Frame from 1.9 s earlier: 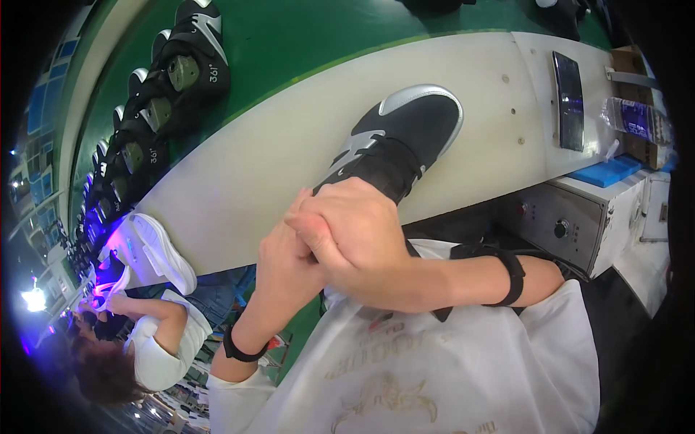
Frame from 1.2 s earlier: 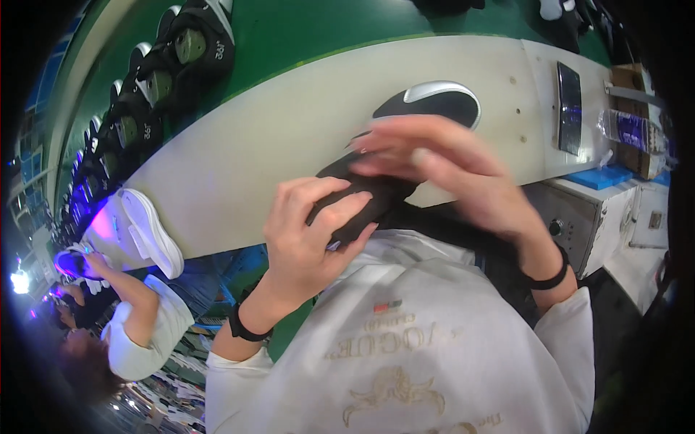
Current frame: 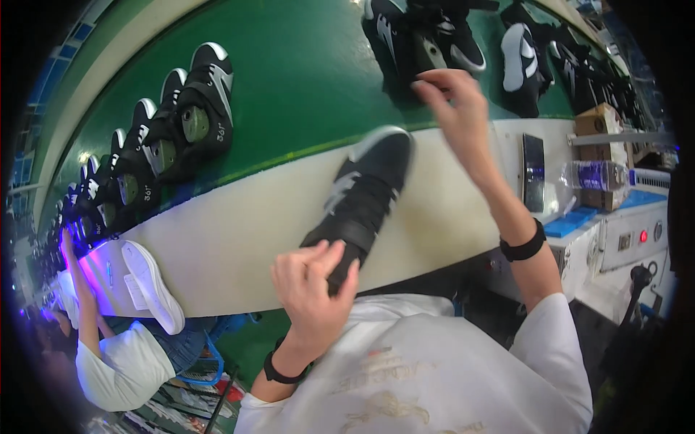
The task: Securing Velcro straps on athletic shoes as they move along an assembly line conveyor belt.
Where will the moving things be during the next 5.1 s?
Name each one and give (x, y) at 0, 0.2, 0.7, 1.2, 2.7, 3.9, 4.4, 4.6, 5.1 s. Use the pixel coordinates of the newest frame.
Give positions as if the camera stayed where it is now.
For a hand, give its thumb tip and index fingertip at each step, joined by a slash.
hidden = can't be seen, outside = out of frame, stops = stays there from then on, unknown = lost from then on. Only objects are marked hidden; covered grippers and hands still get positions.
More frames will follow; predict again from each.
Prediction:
black and silver strap sneaker: (358, 201) (311, 93) (252, 124) stops
black and silver strap sneaker: (400, 49) (409, 45) (384, 185) (368, 237) (390, 236) (380, 240) (333, 233) (330, 233) (378, 244)
left hand: (350, 261)/(338, 244) (322, 137)/(305, 107) (377, 228)/(351, 183) (333, 286)/(319, 258) (334, 277)/(348, 251) (361, 305)/(364, 284) (300, 227)/(282, 215) (290, 220)/(284, 214) (348, 294)/(337, 268)
right hand: (410, 94)/(423, 82) (409, 72)/(436, 65) (422, 267)/(426, 222) (386, 165)/(386, 155) (393, 294)/(403, 256) (408, 270)/(393, 251) (308, 229)/(310, 229) (329, 272)/(311, 255) (404, 315)/(429, 306)

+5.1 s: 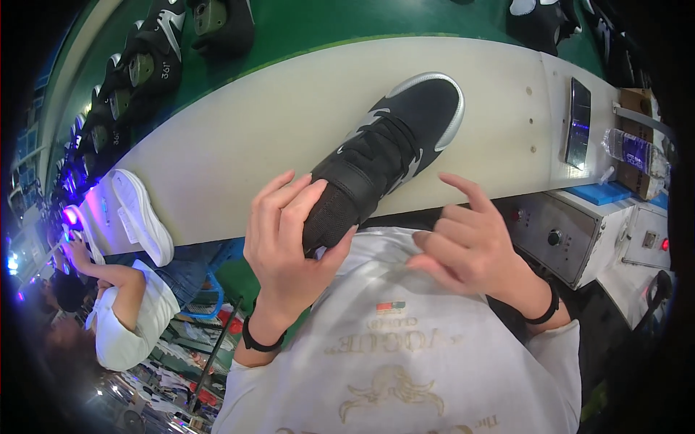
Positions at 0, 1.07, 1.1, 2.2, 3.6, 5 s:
black and silver strap sneaker: (380, 157) (376, 160) (378, 159) (353, 148) (201, 21) (201, 21)
black and silver strap sneaker: outside outside outside outside (371, 22) (408, 157)
left hand: (338, 221)/(321, 184) (333, 239)/(312, 181) (334, 241)/(315, 183) (337, 233)/(328, 182) (246, 177)/(209, 142) (389, 211)/(381, 175)
right hand: (406, 257)/(439, 250) (427, 207)/(437, 217) (443, 184)/(444, 201) (413, 153)/(371, 132) (428, 77)/(411, 34) (413, 189)/(380, 166)

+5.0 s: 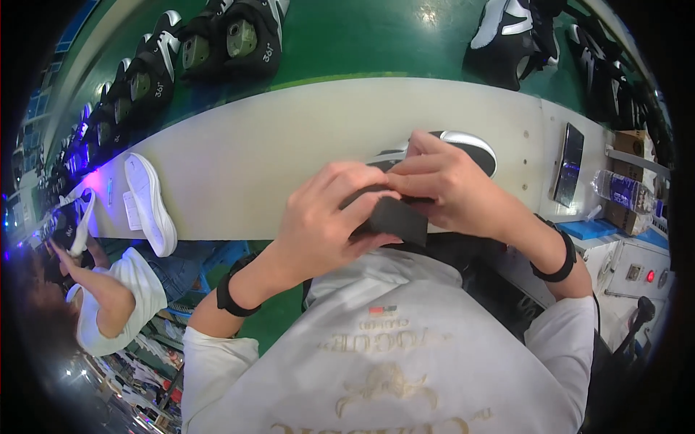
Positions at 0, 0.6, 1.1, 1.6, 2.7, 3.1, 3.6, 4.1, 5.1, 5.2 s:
black and silver strap sneaker: (413, 184) (406, 182) (397, 197) (413, 198) (278, 27) stops
black and silver strap sneaker: (503, 38) (503, 38) (503, 38) (503, 38) (473, 18) outside (394, 136) (397, 177) (394, 175) (392, 181)
left hand: (391, 230)/(390, 197) (360, 219)/(360, 201) (368, 221)/(367, 207) (384, 222)/(373, 165) (301, 63)/(286, 42) (276, 207)/(273, 199) (379, 188)/(360, 143) (366, 208)/(361, 163) (342, 164)/(339, 160) (343, 235)/(342, 238)
right hand: (413, 213)/(388, 189) (469, 268)/(451, 246) (408, 160)/(415, 150) (368, 136)/(376, 137) (472, 35)/(494, 42) outside (419, 230)/(415, 217) (391, 243)/(382, 183) (386, 204)/(382, 167) (396, 216)/(386, 168)

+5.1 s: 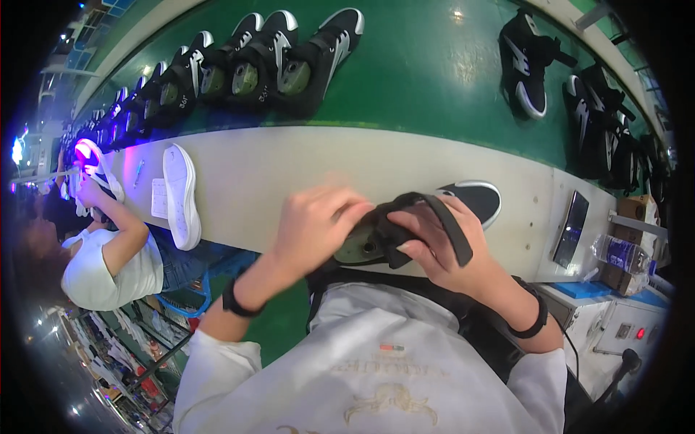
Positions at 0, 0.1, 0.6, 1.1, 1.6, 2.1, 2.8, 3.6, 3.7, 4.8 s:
black and silver strap sneaker: (407, 226) (406, 232) (396, 231) (421, 212) (425, 207) (353, 122) (243, 62) stops
black and silver strap sneaker: (528, 65) (528, 65) (528, 65) (528, 65) (528, 65) (528, 65) (472, 56) (394, 222) (389, 221) (408, 229)
left hand: (360, 206)/(357, 201) (353, 274)/(351, 276) (376, 304)/(386, 281) (398, 232)/(387, 200) (407, 186)/(391, 169) (321, 97)/(312, 85) (268, 142)/(255, 88) (338, 200)/(338, 198) (325, 212)/(327, 209) (369, 271)/(378, 247)
right hand: (396, 250)/(397, 216) (404, 264)/(402, 219) (416, 262)/(401, 213) (465, 152)/(466, 119) (422, 180)/(421, 179) (518, 103)/(528, 86) (471, 83)/(479, 62) (408, 255)/(396, 239) (407, 253)/(395, 238) (382, 263)/(381, 236)

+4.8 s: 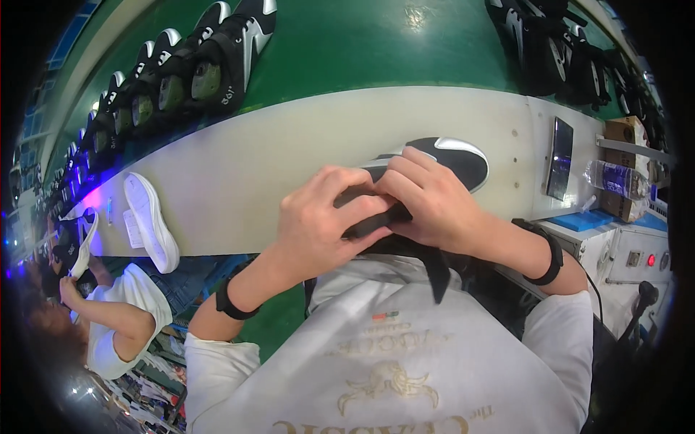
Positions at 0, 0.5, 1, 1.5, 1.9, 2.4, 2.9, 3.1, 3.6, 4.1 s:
black and silver strap sneaker: (407, 184) (409, 186) (403, 188) (354, 79) (287, 18) stops
black and silver strap sneaker: (529, 46) (529, 46) (529, 46) (529, 46) (510, 46) (378, 175) (386, 165) (407, 163) (408, 158) (397, 170)
left hand: (379, 230)/(384, 202) (369, 220)/(371, 202) (370, 219)/(373, 198) (326, 126)/(301, 105) (375, 73)/(373, 48) (353, 197)/(345, 158) (371, 236)/(347, 164) (378, 230)/(365, 157) (374, 241)/(361, 168) (359, 205)/(363, 159)
right hand: (389, 221)/(385, 192) (461, 247)/(450, 236) (340, 172)/(360, 158) (516, 49)/(537, 47) (514, 57)/(527, 57) (398, 239)/(422, 178) (364, 234)/(353, 201) (367, 196)/(361, 214) (388, 222)/(371, 190) (394, 235)/(381, 174)

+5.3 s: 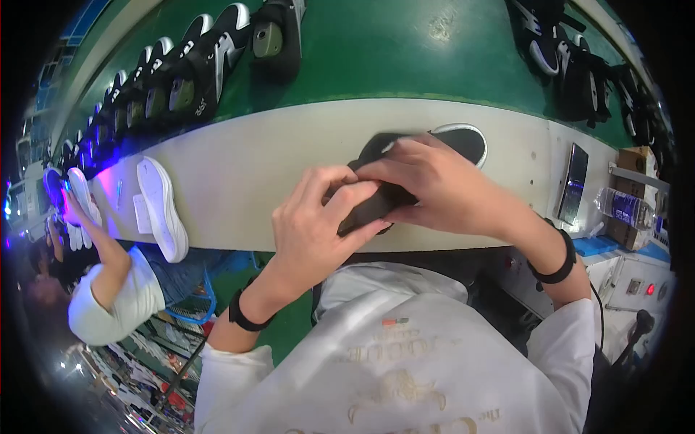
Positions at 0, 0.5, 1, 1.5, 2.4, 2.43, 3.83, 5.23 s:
black and silver strap sneaker: (396, 179) (393, 163) (384, 152) (412, 196) (409, 197) (409, 197) (305, 24) (262, 35)
black and silver strap sneaker: (539, 35) (539, 35) (539, 35) hidden hidden hidden (497, 6) (438, 190)
left hand: (371, 216)/(369, 184) (353, 168)/(339, 140) (338, 153)/(331, 137) (356, 256)/(349, 215) unknown
right hand: (391, 216)/(369, 173) (379, 151)/(376, 141) (365, 227)/(364, 204) (412, 260)/(416, 235) (412, 263)/(423, 259) (413, 262)/(423, 258) (488, 32)/(518, 32) (429, 252)/(409, 190)

